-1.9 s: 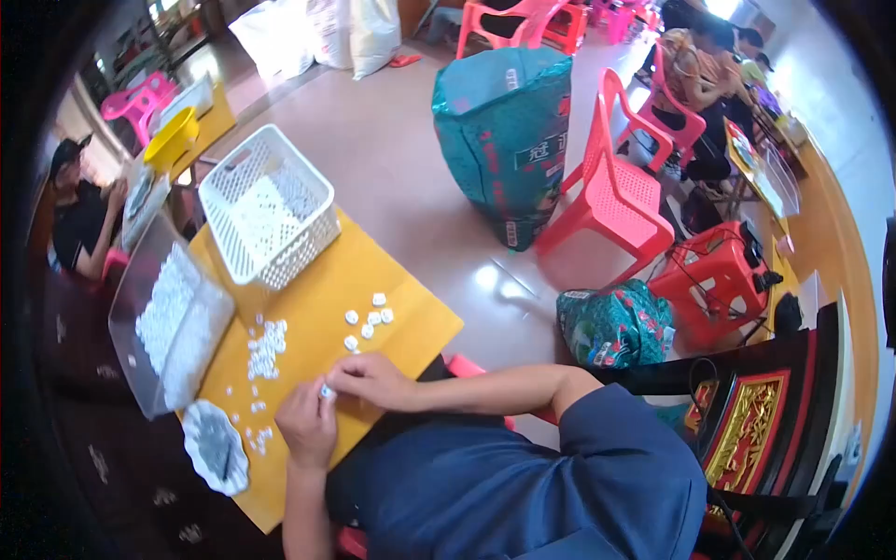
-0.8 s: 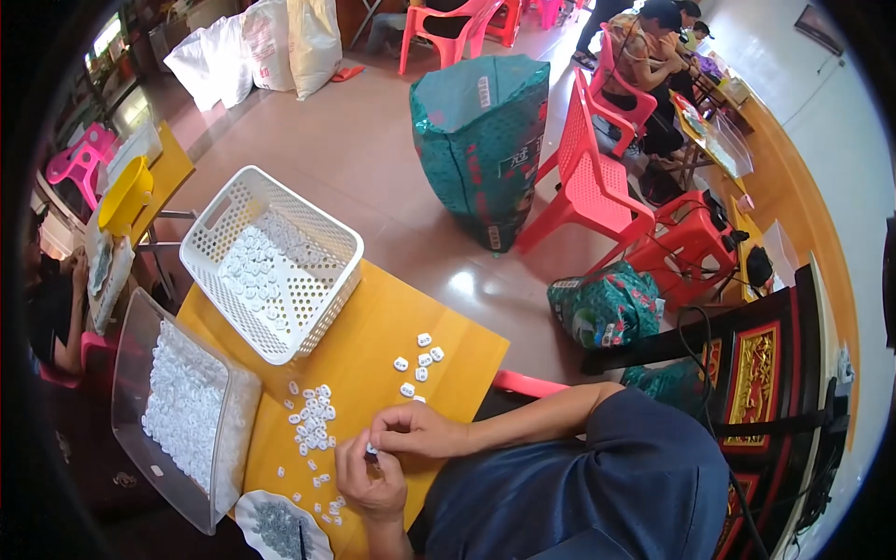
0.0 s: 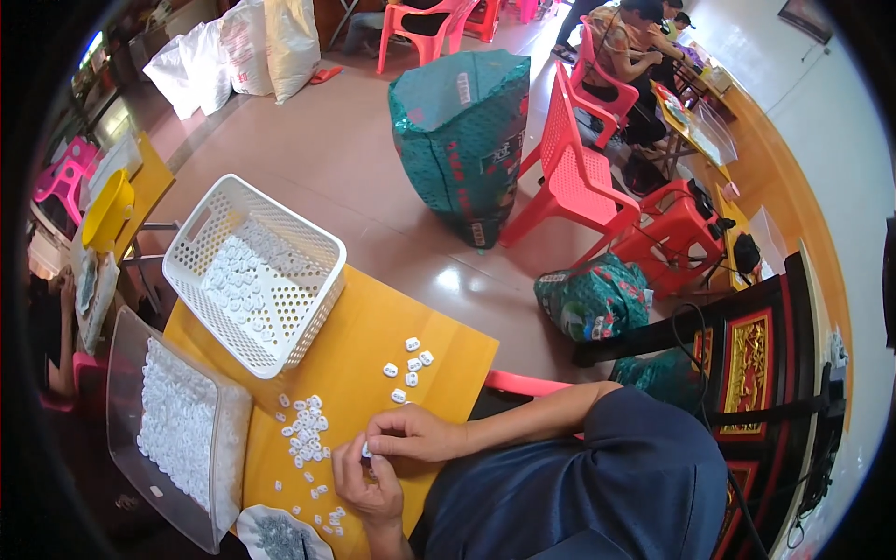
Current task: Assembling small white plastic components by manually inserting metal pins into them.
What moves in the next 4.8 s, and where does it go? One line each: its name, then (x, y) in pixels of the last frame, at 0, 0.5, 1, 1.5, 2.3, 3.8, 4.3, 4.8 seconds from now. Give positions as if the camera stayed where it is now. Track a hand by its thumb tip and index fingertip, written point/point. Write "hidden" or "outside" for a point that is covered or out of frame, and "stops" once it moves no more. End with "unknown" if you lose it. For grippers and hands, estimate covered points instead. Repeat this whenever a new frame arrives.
small white plastic component: (367, 451) (409, 421) (412, 406) hidden hidden hidden (413, 403) (413, 403)
left hand: (375, 455)/(364, 436) (384, 454)/(382, 445) (339, 468)/(332, 457) (338, 499)/(331, 493) (302, 546)/(276, 544) (296, 513)/(289, 511) (336, 450)/(331, 447) (331, 456)/(325, 447)
right hand: (372, 444)/(375, 449) (418, 421)/(417, 416) (421, 399)/(428, 390) (356, 432)/(352, 429) (334, 436)/(303, 441) (324, 413)/(302, 413) (328, 379)/(313, 379) (316, 389)/(300, 387)

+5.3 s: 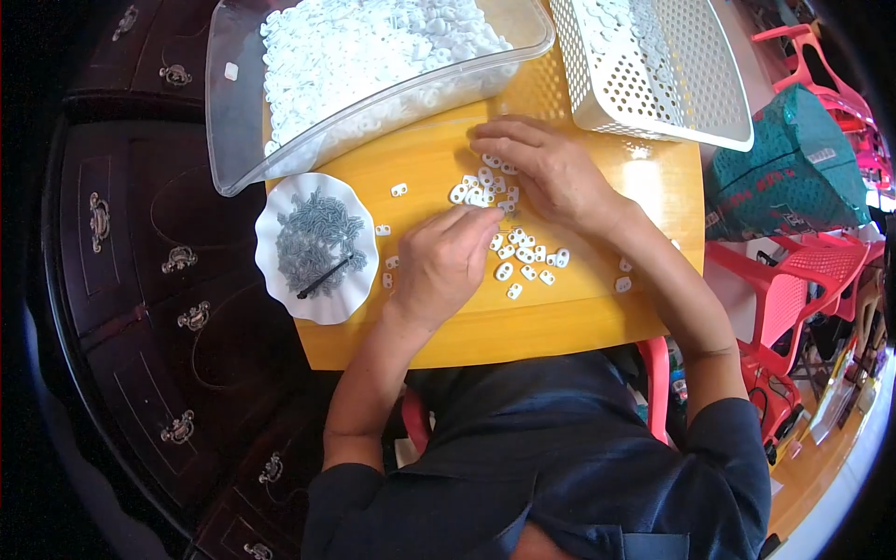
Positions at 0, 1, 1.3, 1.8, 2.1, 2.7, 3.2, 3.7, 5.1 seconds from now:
left hand: (488, 225)/(496, 214) (510, 283)/(512, 278) (531, 339)/(533, 335) (530, 343)/(532, 338) (523, 320)/(522, 317) (527, 309)/(525, 304) (529, 307)/(527, 302) (538, 324)/(537, 320) (539, 324)/(537, 320)
right hand: (519, 163)/(489, 141) (578, 277)/(573, 255) (551, 334)/(543, 337) (548, 336)/(545, 342) (578, 262)/(579, 249) (592, 198)/(594, 189) (583, 213)/(591, 207) (553, 322)/(554, 324) (554, 310)/(546, 307)

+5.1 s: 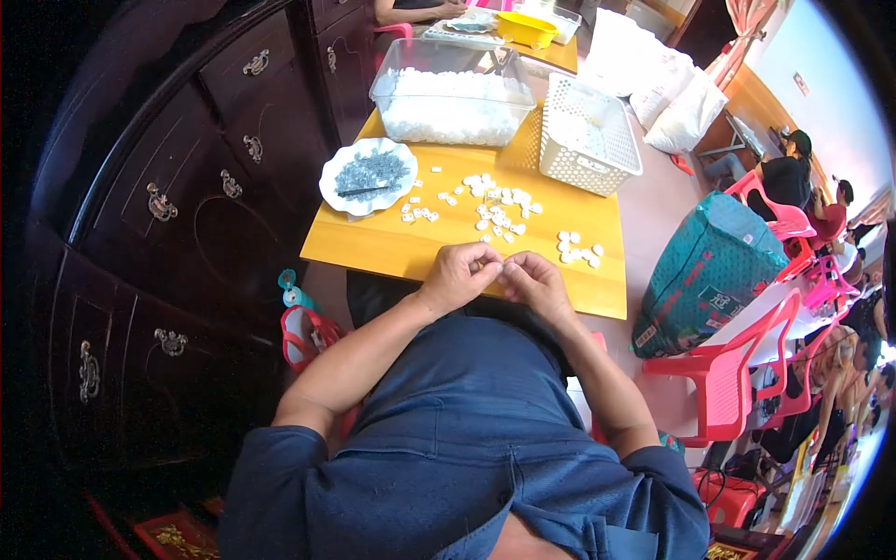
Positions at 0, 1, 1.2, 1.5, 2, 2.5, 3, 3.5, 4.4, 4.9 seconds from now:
left hand: (499, 265)/(497, 265) (493, 262)/(494, 262) (492, 261)/(493, 261) (494, 261)/(494, 260) (492, 264)/(495, 265) (484, 250)/(485, 244) (484, 227)/(477, 225) (466, 222)/(463, 219) (478, 231)/(480, 222) (480, 233)/(483, 230)

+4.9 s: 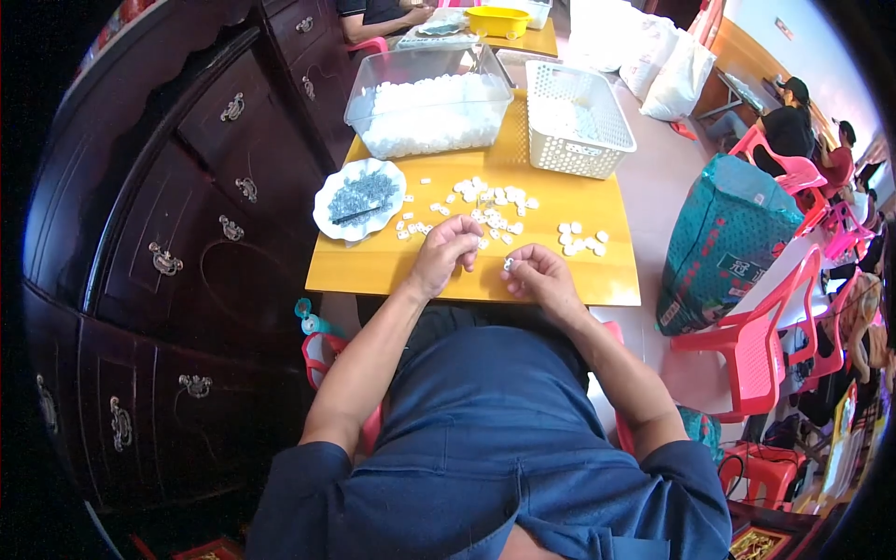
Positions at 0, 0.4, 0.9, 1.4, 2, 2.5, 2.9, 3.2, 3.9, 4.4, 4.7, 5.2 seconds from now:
white two-hole plastic insert: (480, 242) (481, 241) (489, 246) (496, 255) (498, 260) (494, 254) (498, 260) stops
left hand: (476, 239)/(479, 235) (479, 237)/(481, 235) (487, 244)/(488, 240) (494, 253)/(496, 246) (493, 257)/(499, 252) (491, 254)/(496, 246) (494, 256)/(499, 250) (498, 260)/(503, 254) (511, 274)/(511, 253) stops

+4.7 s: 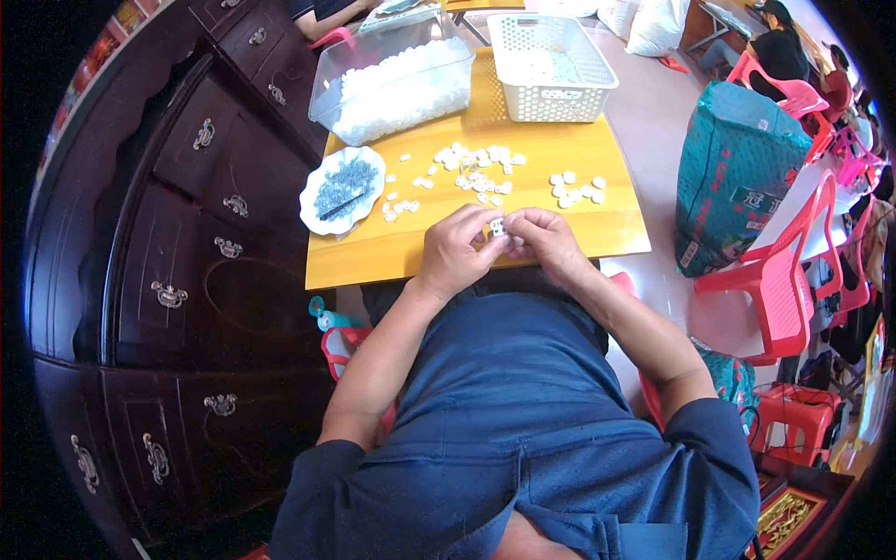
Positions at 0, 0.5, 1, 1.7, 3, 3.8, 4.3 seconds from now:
left hand: (502, 237)/(500, 215) (501, 236)/(499, 216) (496, 234)/(498, 217) (453, 187)/(453, 181) (446, 202)/(446, 198) (473, 208)/(476, 204) (479, 211)/(479, 198)
right hand: (511, 217)/(504, 230) (508, 221)/(502, 232) (504, 222)/(500, 238) (569, 192)/(575, 197) (485, 198)/(495, 195) (498, 200)/(511, 203) (500, 199)/(504, 203)

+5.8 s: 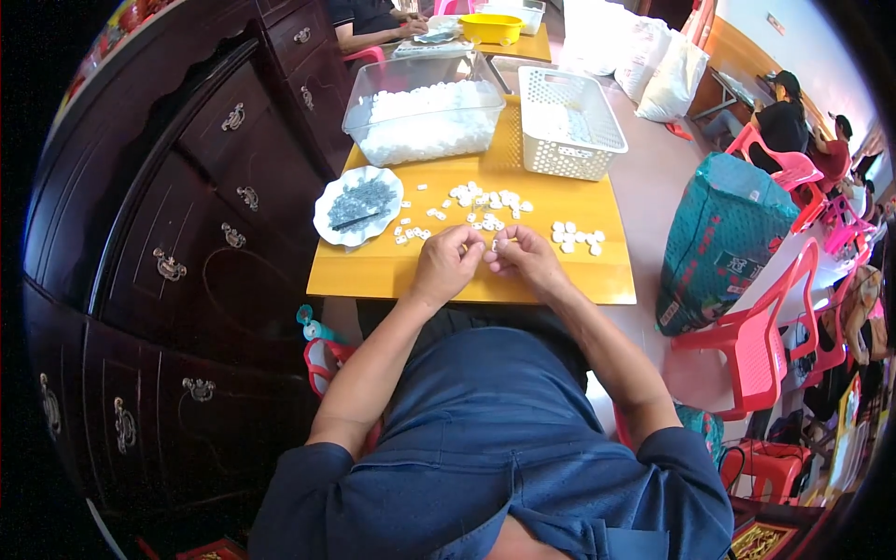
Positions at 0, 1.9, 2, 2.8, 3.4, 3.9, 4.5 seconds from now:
white plastic housing: (494, 245) (501, 239) (501, 238) (507, 231) (509, 230) (505, 232) (499, 239)
left hand: (480, 243)/(477, 241) (478, 243)/(478, 233) (476, 241)/(476, 231) (487, 223)/(484, 218) (489, 225)/(483, 221) (484, 223)/(485, 218) (483, 230)/(489, 226)
right hand: (498, 240)/(497, 242) (505, 236)/(503, 235) (508, 234)/(506, 233) (515, 229)/(513, 229) (518, 226)/(516, 226) (513, 228)/(512, 229) (505, 236)/(504, 236)

